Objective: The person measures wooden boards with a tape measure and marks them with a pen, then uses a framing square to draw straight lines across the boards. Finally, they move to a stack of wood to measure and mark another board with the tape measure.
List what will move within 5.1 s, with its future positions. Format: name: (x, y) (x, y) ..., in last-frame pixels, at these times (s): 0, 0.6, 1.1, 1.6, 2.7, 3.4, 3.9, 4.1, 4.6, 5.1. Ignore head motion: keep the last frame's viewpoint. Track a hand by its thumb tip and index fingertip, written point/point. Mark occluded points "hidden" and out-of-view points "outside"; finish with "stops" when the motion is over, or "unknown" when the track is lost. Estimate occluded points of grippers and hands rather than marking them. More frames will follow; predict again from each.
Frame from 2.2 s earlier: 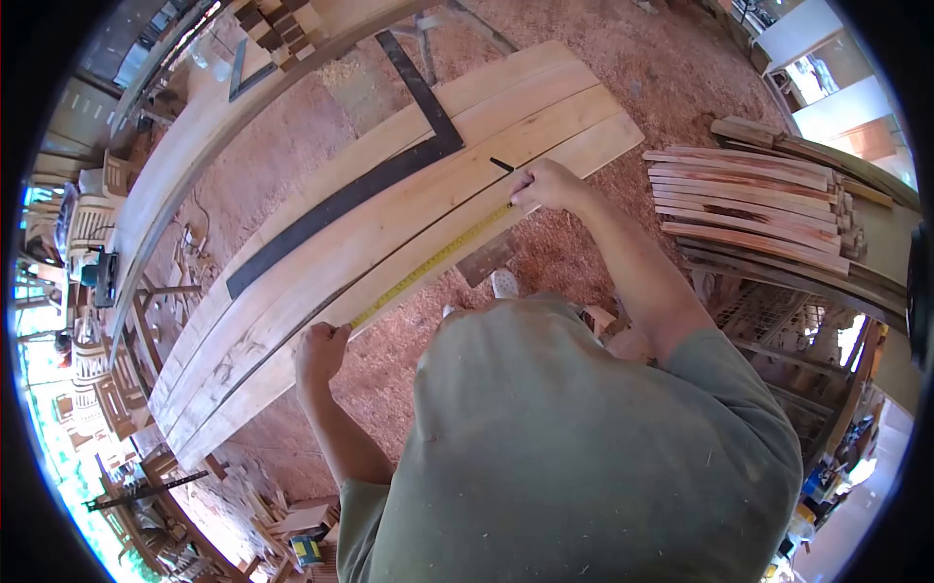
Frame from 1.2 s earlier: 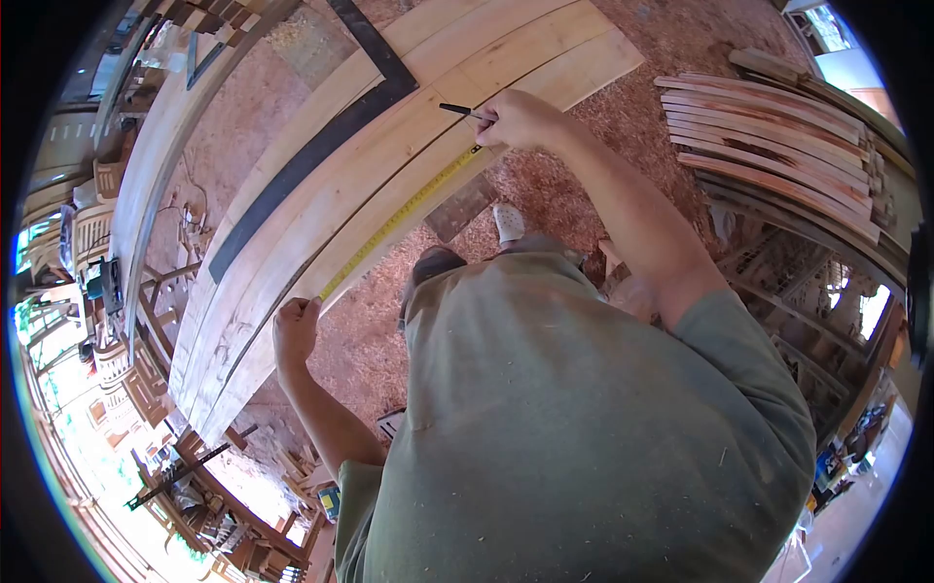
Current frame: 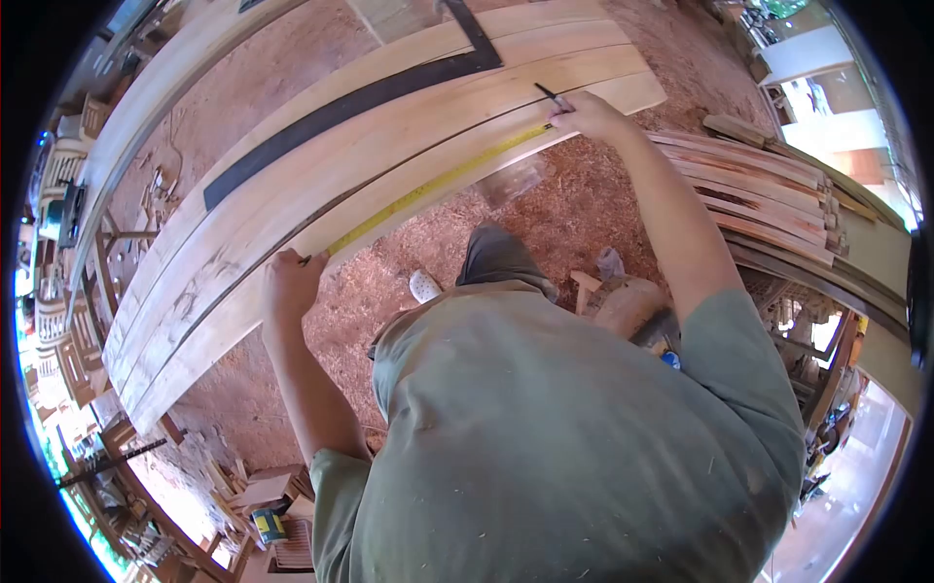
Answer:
yellow tape measure: (426, 188) (389, 207) (380, 213) (356, 229) (349, 232) (352, 231) (352, 230) (351, 230) (364, 223) (369, 221)
pen with black cap: (553, 98) (564, 95) (569, 107) (409, 222) (405, 241) (402, 245) (400, 246) (400, 245) (426, 208) (429, 223)
left hand: (323, 254)/(305, 268) (283, 282)/(264, 299) (287, 279)/(268, 292) (276, 281)/(275, 281) (285, 278)/(274, 283) stops
right hand: (554, 123)/(550, 119) (560, 120)/(559, 119) (559, 83)/(520, 95) (365, 229)/(364, 224) (362, 246)/(370, 237) (360, 248)/(369, 239) (358, 247)/(370, 240) (358, 247)/(369, 240) (379, 217)/(388, 212) (381, 228)/(389, 223)

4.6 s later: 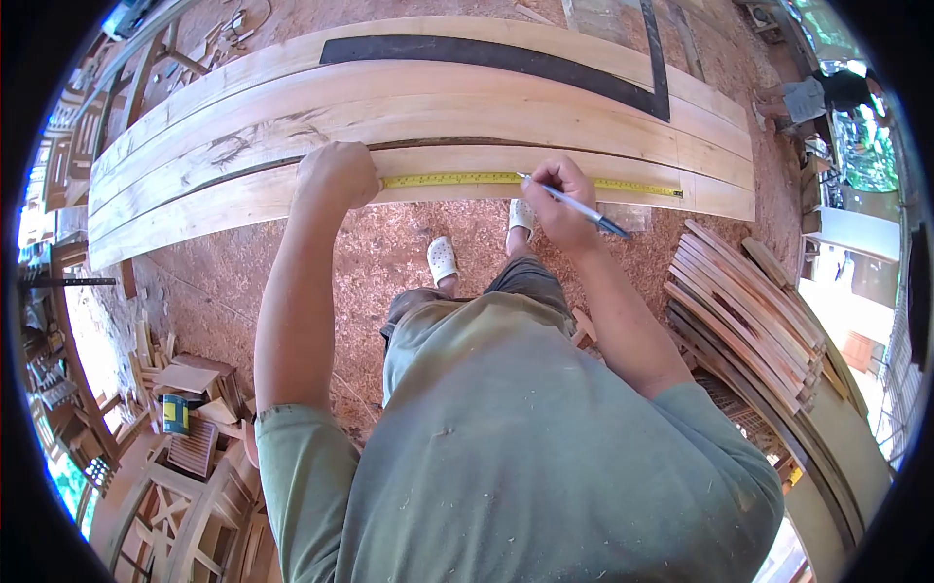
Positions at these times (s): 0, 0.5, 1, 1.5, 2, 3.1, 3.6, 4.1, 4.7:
yellow tape measure: (493, 178) (498, 178) (502, 178) (500, 178) hidden (523, 178) (497, 180) (517, 179) (514, 180)
pen with black cap: (576, 206) (567, 218) (561, 225) (562, 225) (559, 224) (472, 310) (705, 209) (714, 167) (697, 168)
right hand: (526, 185)/(535, 186) (519, 196)/(527, 196) (521, 198)/(535, 199) (522, 198)/(537, 200) (522, 197)/(536, 200) (465, 299)/(469, 295) (680, 170)/(653, 180) (711, 152)/(717, 153) (697, 154)/(710, 156)

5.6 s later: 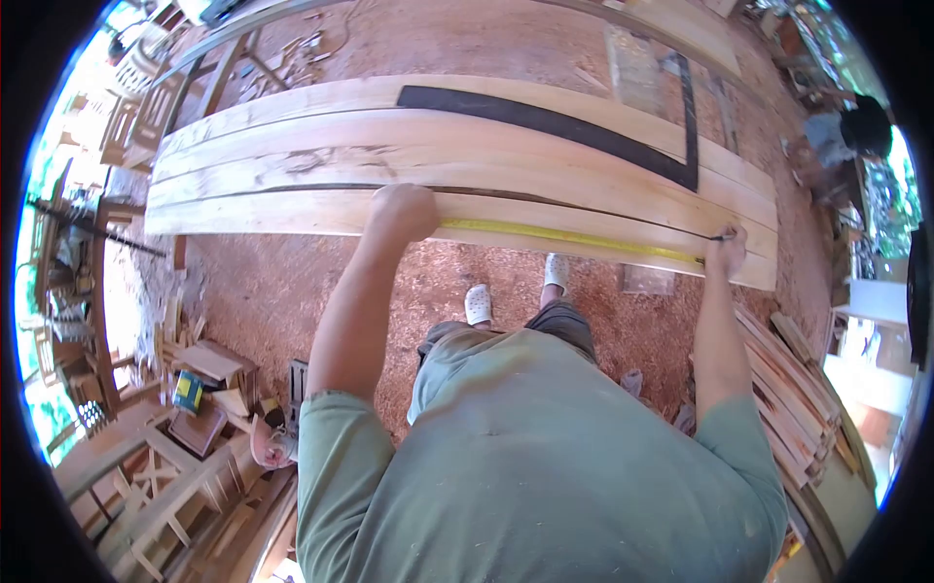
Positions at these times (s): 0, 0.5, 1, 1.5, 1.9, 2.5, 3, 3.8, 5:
yellow tape measure: (555, 235) (559, 235) (566, 237) (412, 192) (363, 137) (356, 140) stops
pen with black cap: (721, 238) (721, 238) (717, 236) (708, 257) (694, 294) (695, 311) (689, 318) hidden (543, 249)
black L-shaped framing square: (600, 137) (600, 137) (600, 137) (600, 137) (600, 137) (618, 154) (607, 178) (435, 287) (423, 266)
left hand: (422, 216)/(420, 217) (435, 218)/(415, 217) (431, 213)/(410, 215) (397, 203)/(376, 224) (387, 132)/(362, 146) (451, 105)/(462, 97) (469, 168)/(467, 161) (294, 291)/(286, 289) (276, 228)/(288, 233)
right hand: (724, 226)/(734, 225) (724, 226)/(733, 227) (724, 226)/(732, 225) (720, 245)/(727, 240) (710, 274)/(714, 268) (707, 277)/(694, 273) (685, 296)/(667, 288) (508, 305)/(501, 303) (507, 269)/(503, 263)

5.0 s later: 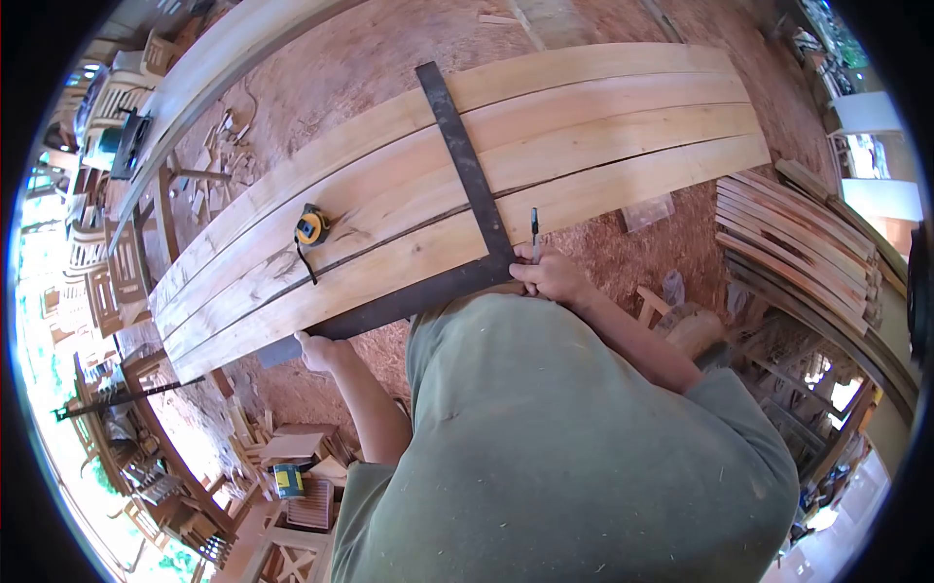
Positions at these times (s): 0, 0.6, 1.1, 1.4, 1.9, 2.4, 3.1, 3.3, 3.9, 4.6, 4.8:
pen with black cap: (534, 233) (537, 234) (530, 233) (528, 233) (554, 201) (512, 178) (534, 209) (527, 190) (550, 216) (513, 178) (514, 185)
right hand: (510, 269)/(504, 261) (511, 265)/(504, 265) (511, 264)/(510, 255) (512, 262)/(511, 256) (523, 180)/(519, 180) (494, 170)/(491, 158) (510, 202)/(508, 198) (509, 192)/(510, 191) (524, 205)/(519, 188) (493, 174)/(491, 160) (494, 179)/(491, 167)

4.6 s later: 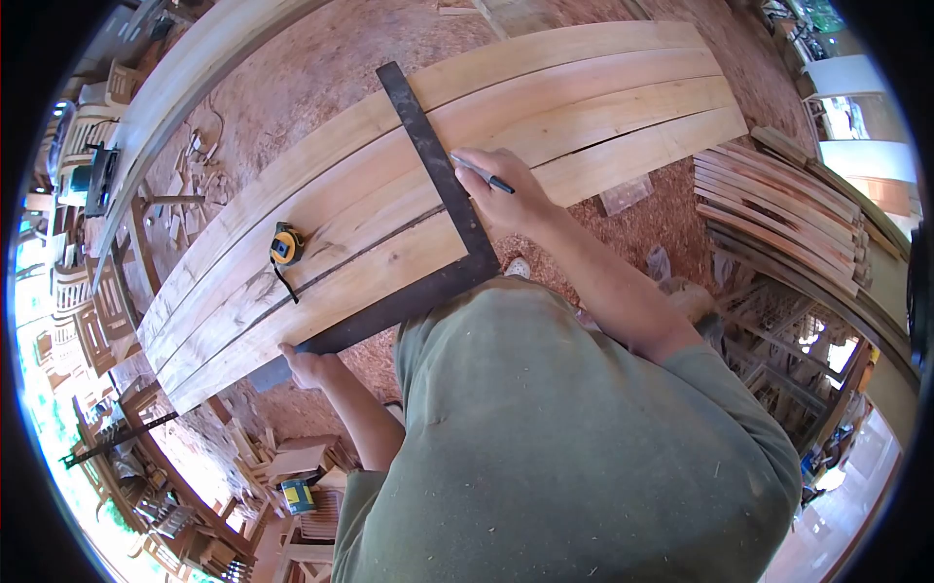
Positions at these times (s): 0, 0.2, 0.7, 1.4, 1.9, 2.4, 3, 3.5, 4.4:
pen with black cap: (485, 175) (486, 181) (520, 227) (523, 263) (513, 232) (511, 229) (521, 243) (518, 222) (543, 210)
black L-shaped framing square: (422, 296) (421, 295) (422, 295) (423, 295) (422, 294) (423, 293) (421, 294) (426, 292) (448, 282)
left hand: (277, 342)/(292, 342) (277, 342)/(291, 344) (279, 341)/(292, 345) (278, 340)/(292, 343) (278, 341)/(293, 345) (277, 341)/(293, 347) (278, 345)/(293, 345) (286, 345)/(296, 342) (296, 338)/(312, 336)
right hand: (463, 173)/(459, 159) (464, 178)/(460, 165) (497, 218)/(488, 200) (506, 254)/(496, 233) (494, 226)/(487, 208) (491, 224)/(484, 207) (509, 249)/(510, 249) (500, 247)/(495, 259) (521, 235)/(518, 242)

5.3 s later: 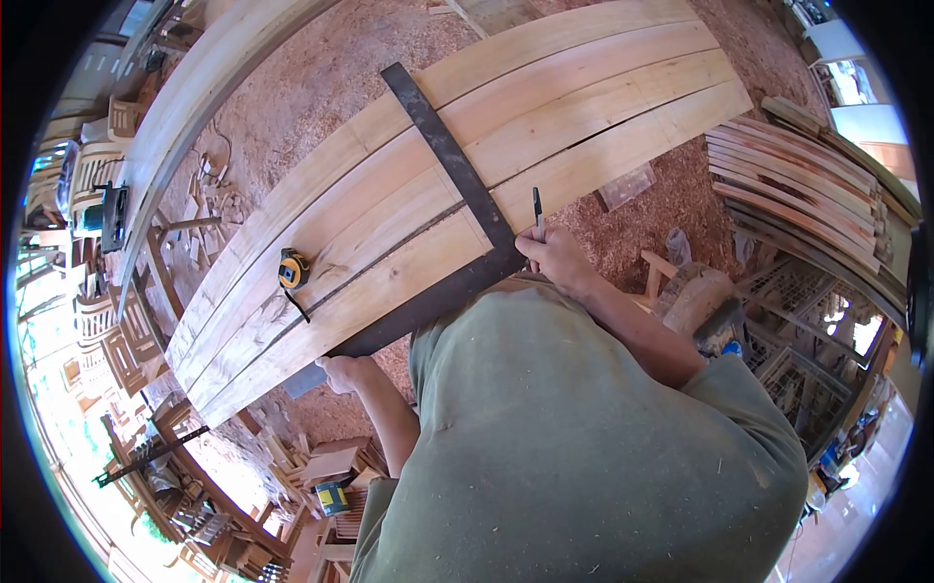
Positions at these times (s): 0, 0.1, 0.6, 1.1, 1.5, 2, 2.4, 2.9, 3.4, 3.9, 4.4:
pen with black cap: (537, 211) (534, 212) (522, 186) (515, 180) (514, 176) (524, 195) (535, 215) (536, 216) (558, 246) (554, 233) (546, 234)
right hand: (518, 241)/(516, 249) (521, 239)/(520, 250) (489, 179)/(486, 166) (491, 176)/(490, 173) (491, 175)/(487, 166) (500, 193)/(495, 184) (514, 212)/(507, 199) (515, 216)/(509, 202) (532, 250)/(530, 241) (526, 234)/(523, 223) (520, 232)/(520, 224)

